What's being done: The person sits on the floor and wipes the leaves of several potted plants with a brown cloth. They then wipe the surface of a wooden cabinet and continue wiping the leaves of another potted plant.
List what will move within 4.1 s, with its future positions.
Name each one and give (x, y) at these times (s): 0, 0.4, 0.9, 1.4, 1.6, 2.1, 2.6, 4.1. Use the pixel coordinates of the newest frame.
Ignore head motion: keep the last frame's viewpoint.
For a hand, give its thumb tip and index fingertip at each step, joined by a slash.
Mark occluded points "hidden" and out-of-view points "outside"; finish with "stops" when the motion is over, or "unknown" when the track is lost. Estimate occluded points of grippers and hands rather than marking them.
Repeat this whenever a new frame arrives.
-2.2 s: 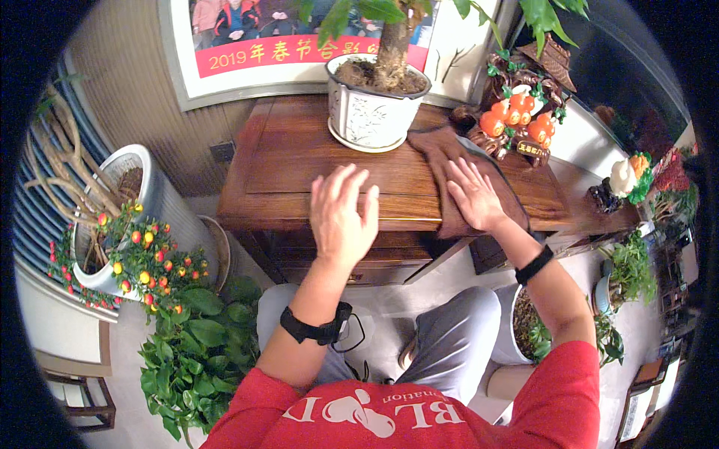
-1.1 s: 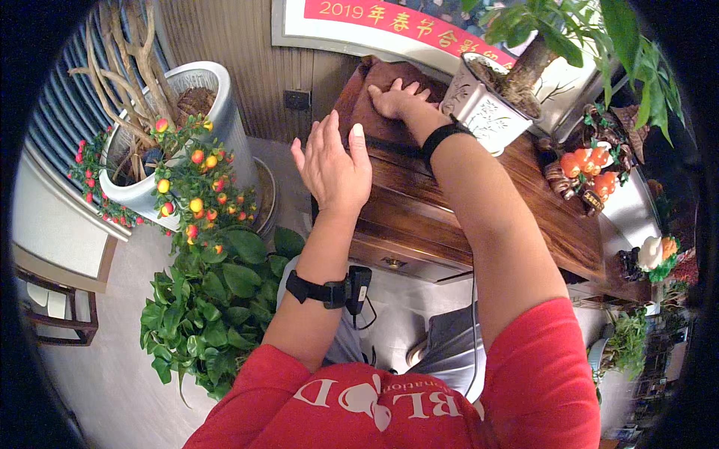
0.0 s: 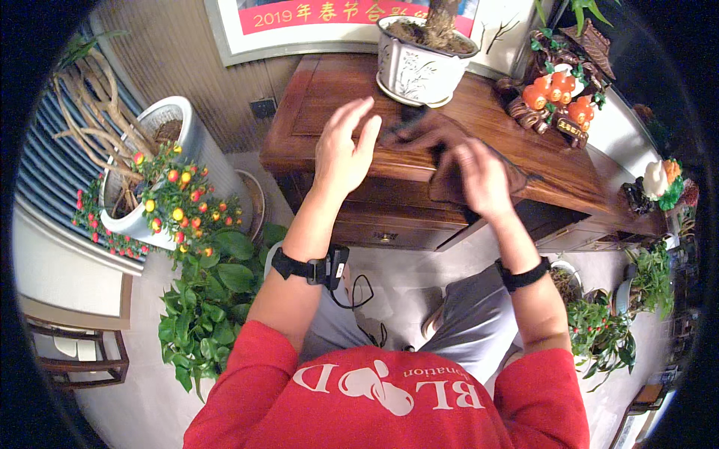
brown cloth: (455, 157) (458, 86) (442, 104) (430, 70) (426, 102) (425, 99) (330, 87) (387, 82)
left hand: (374, 117)/(367, 103) (414, 88)/(377, 59) (394, 101)/(372, 60) (362, 69)/(378, 61) (369, 68)/(379, 62) (355, 69)/(364, 64) (298, 58)/(324, 48) (362, 52)/(364, 53)
right hand: (461, 147)/(459, 136) (493, 57)/(470, 58) (465, 73)/(457, 71) (407, 90)/(399, 59) (404, 114)/(393, 92) (397, 103)/(379, 79) (462, 48)/(470, 38) (489, 29)/(452, 35)

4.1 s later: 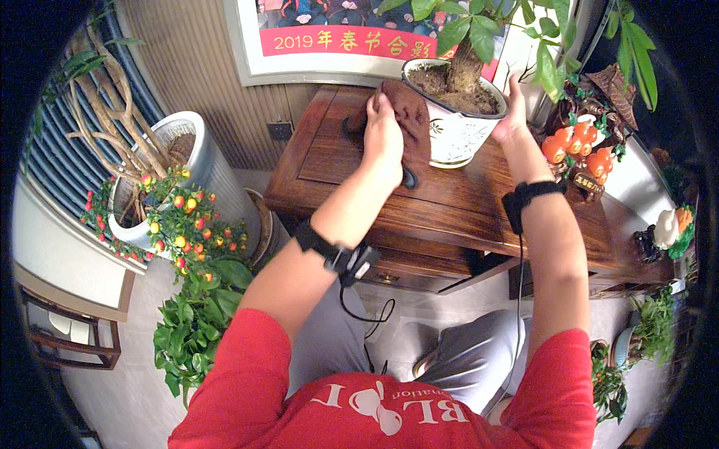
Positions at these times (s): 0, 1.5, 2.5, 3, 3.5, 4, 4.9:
brown cloth: (402, 126) (414, 132) (405, 109) (450, 163) (500, 163) (493, 171) (423, 171)
small tree in white patterned pot: (452, 117) (453, 110) (448, 102) stops
left hand: (379, 93)/(381, 91) (411, 103)/(398, 94) (387, 78)/(395, 75) (454, 149)/(463, 148) (428, 189)/(421, 171) (430, 191)/(423, 173) (301, 158)/(297, 152)
right hand: (513, 72)/(475, 76) (498, 99)/(478, 92) (475, 86)/(487, 93) (466, 160)/(471, 140) (491, 138)/(498, 122) (488, 172)/(475, 159) (394, 184)/(409, 151)

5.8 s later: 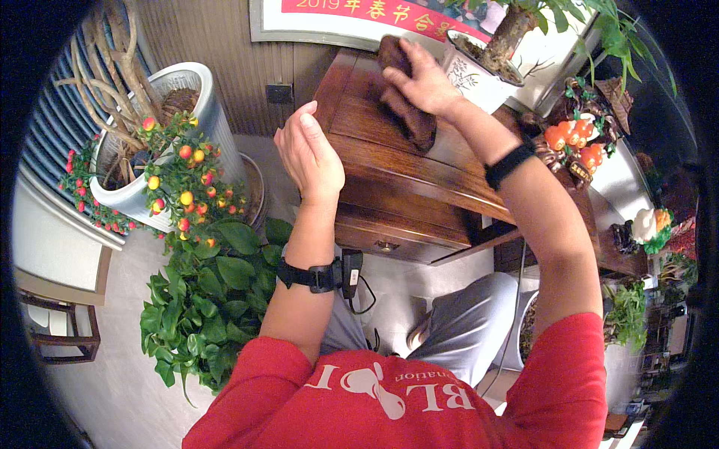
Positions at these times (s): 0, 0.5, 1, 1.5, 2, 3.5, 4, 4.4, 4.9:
brown cloth: (407, 99) (340, 121) (442, 172) (575, 229) (561, 206) (572, 236) (525, 211) (467, 243) (402, 254)
left hand: (306, 115)/(313, 104) (287, 120)/(296, 99) (376, 128)/(377, 120) (477, 182)/(468, 174) (529, 219)/(527, 193) (532, 221)/(539, 188) (506, 173)/(502, 156) (476, 184)/(471, 168) (459, 189)/(458, 177)
right hand: (383, 71)/(401, 43) (318, 132)/(303, 101) (425, 193)/(423, 158) (568, 230)/(576, 211) (555, 202)/(559, 188) (577, 224)/(590, 241) (521, 192)/(548, 213) (465, 230)/(481, 237) (428, 244)/(413, 233)

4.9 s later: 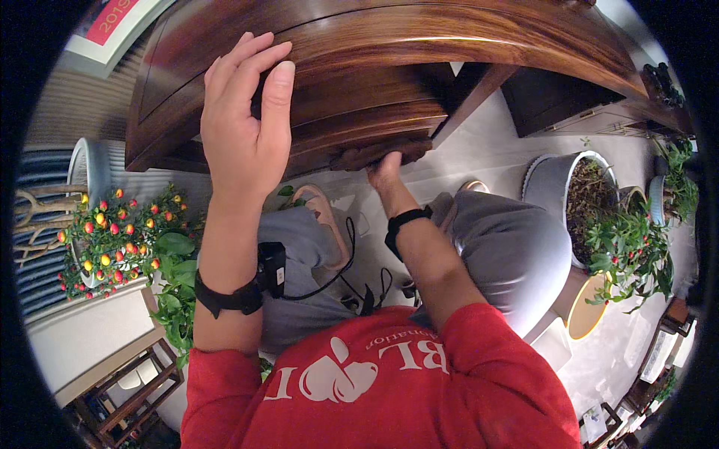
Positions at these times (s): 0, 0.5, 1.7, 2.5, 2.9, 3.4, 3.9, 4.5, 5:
brown cloth: (380, 153) (390, 96) hidden (308, 123) (266, 142) (263, 129) (325, 176) (370, 143) (454, 155)
left hand: (289, 63)/(287, 45) (220, 60)/(224, 50) (145, 115)/(145, 117) (124, 126)/(129, 123) (123, 131)/(134, 126) (116, 133)/(128, 123) (123, 125)/(127, 119) (125, 117)/(122, 118) (155, 79)/(137, 75)
right hand: (404, 129)/(385, 122) (379, 98)/(396, 87) (379, 48)/(386, 38) (264, 145)/(248, 132) (261, 169)/(233, 167) (265, 179)/(242, 175) (329, 179)/(322, 177) (368, 153)/(363, 145) (441, 154)/(444, 142)

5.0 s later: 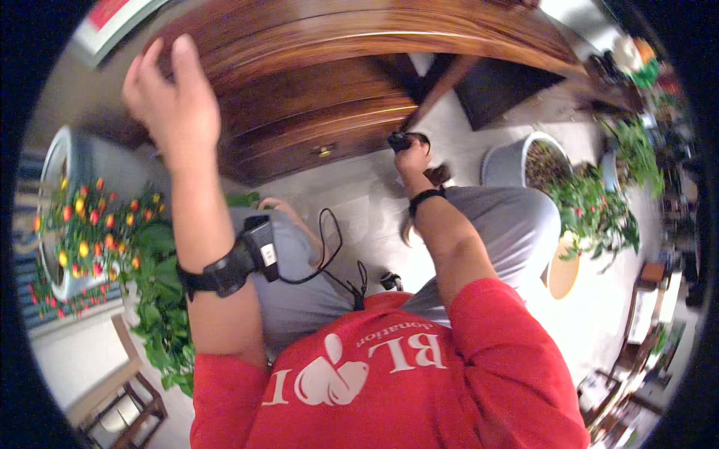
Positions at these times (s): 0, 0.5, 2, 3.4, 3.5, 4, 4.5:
brown cloth: (416, 152) (378, 160) (488, 241) (552, 255) (554, 259) (566, 303) (557, 290)
beige bin with yellow rim: (563, 273) (563, 273) (563, 273) (531, 381) (536, 380) (549, 382) (549, 382)
white rectangular bin: hidden (529, 315) (529, 315) (493, 386) (497, 388) (525, 392) (525, 392)
left hand: (185, 40)/(157, 42) (223, 24)/(195, 17) (512, 212)/(516, 189) (562, 253)/(561, 238) (562, 263)/(563, 247) (566, 309)/(573, 292) (565, 295)/(571, 286)
right hand: (404, 152)/(406, 141) (390, 129)/(390, 122) (569, 291)/(576, 282) (516, 390)/(521, 388) (521, 389)/(530, 386) (568, 309)/(593, 285) (566, 283)/(567, 270)

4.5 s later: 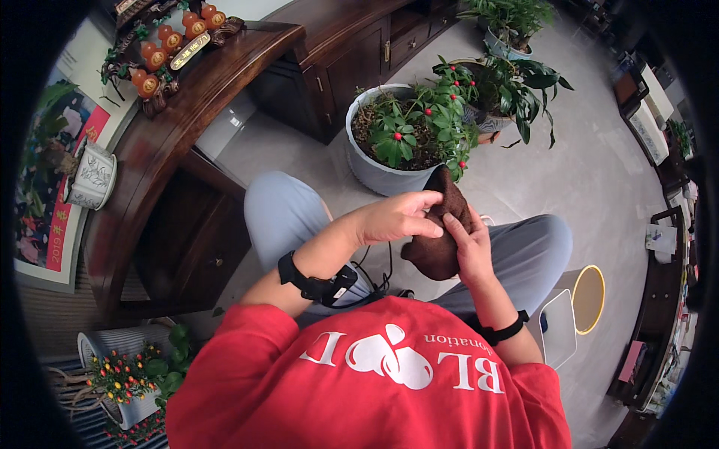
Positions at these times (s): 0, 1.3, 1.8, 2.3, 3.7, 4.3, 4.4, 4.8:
brown cloth: (438, 230) (394, 182) (407, 163) (416, 167) (414, 164) (429, 173) (430, 166) (423, 158)
left hand: (439, 231)/(458, 209) (371, 125)/(406, 145) (368, 122)/(402, 139) (371, 122)/(405, 139) (367, 120)/(400, 130) (368, 121)/(397, 134) (366, 118)/(394, 128) (376, 116)/(403, 127)
right hand: (445, 213)/(446, 196) (402, 196)/(399, 171) (409, 175)/(410, 150) (419, 169)/(422, 144) (420, 150)/(422, 128) (433, 152)/(436, 133) (434, 144)/(435, 124) (420, 141)/(415, 122)

